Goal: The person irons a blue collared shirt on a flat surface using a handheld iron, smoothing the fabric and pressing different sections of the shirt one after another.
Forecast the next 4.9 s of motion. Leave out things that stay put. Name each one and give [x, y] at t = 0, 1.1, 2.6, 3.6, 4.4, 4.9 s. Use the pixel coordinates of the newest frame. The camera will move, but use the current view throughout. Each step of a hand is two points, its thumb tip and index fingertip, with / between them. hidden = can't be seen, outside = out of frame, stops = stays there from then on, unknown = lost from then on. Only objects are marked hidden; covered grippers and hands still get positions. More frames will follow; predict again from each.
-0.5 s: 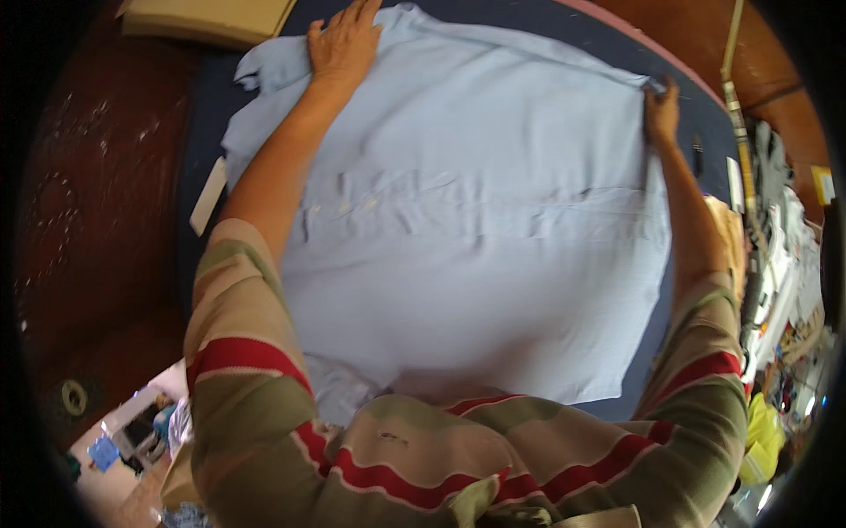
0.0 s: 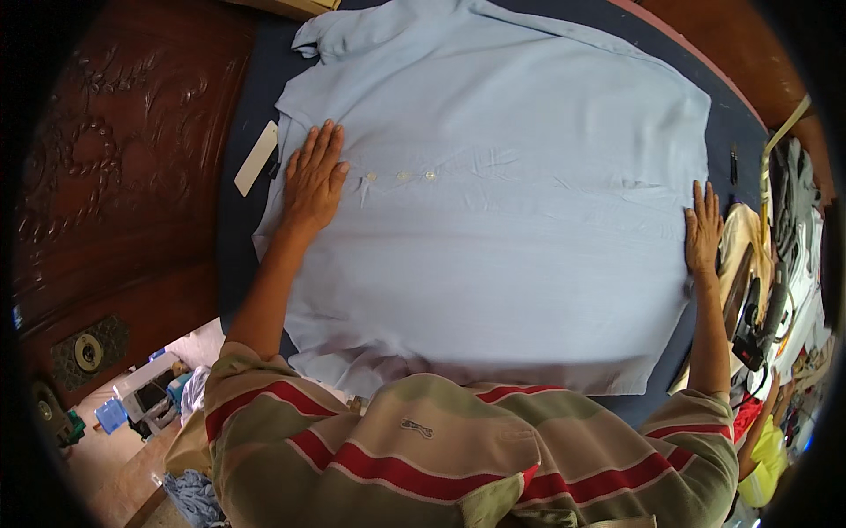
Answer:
light blue buttoned shirt: [496, 205] [493, 218] [495, 254] [490, 259] stops
steam iron with black handle: [753, 323] [753, 323] [753, 323] [747, 310] [680, 316] [260, 330]
left hand: [345, 162]/[338, 126] [290, 368]/[297, 365] [327, 221]/[317, 224] [330, 235]/[305, 207] [297, 281]/[278, 270] [301, 262]/[291, 251]
right hand: [689, 209]/[697, 183] [660, 355]/[669, 347] [657, 271]/[680, 244] [763, 264]/[792, 256] [721, 257]/[740, 228] [326, 238]/[355, 182]

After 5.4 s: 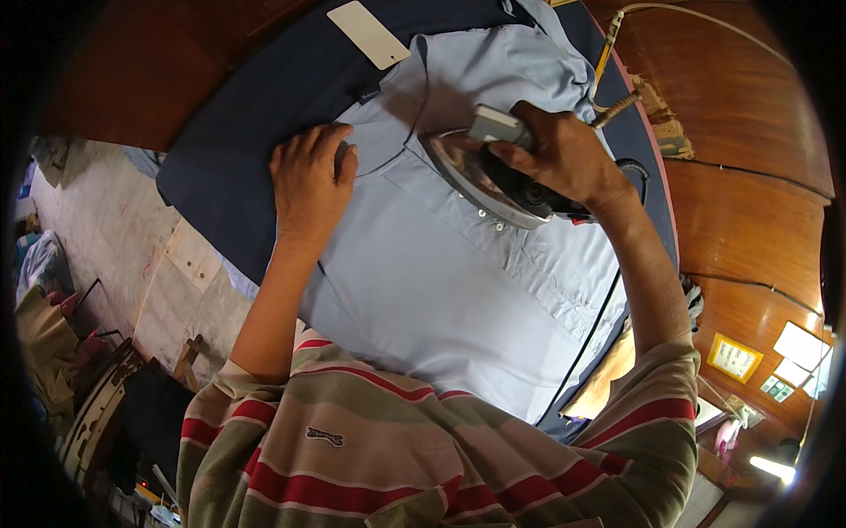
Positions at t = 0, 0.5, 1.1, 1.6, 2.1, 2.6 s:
steam iron with black handle: [500, 176] [507, 171] [428, 130] [468, 114] [467, 144] [479, 149]
left hand: [348, 149]/[346, 131] [346, 148]/[345, 130] [291, 155]/[284, 139] [293, 158]/[296, 133] [290, 150]/[286, 128] [290, 149]/[288, 129]
right hand: [495, 146]/[510, 127] [503, 140]/[522, 121] [403, 117]/[416, 74] [459, 88]/[481, 70] [469, 143]/[478, 108] [483, 147]/[492, 114]

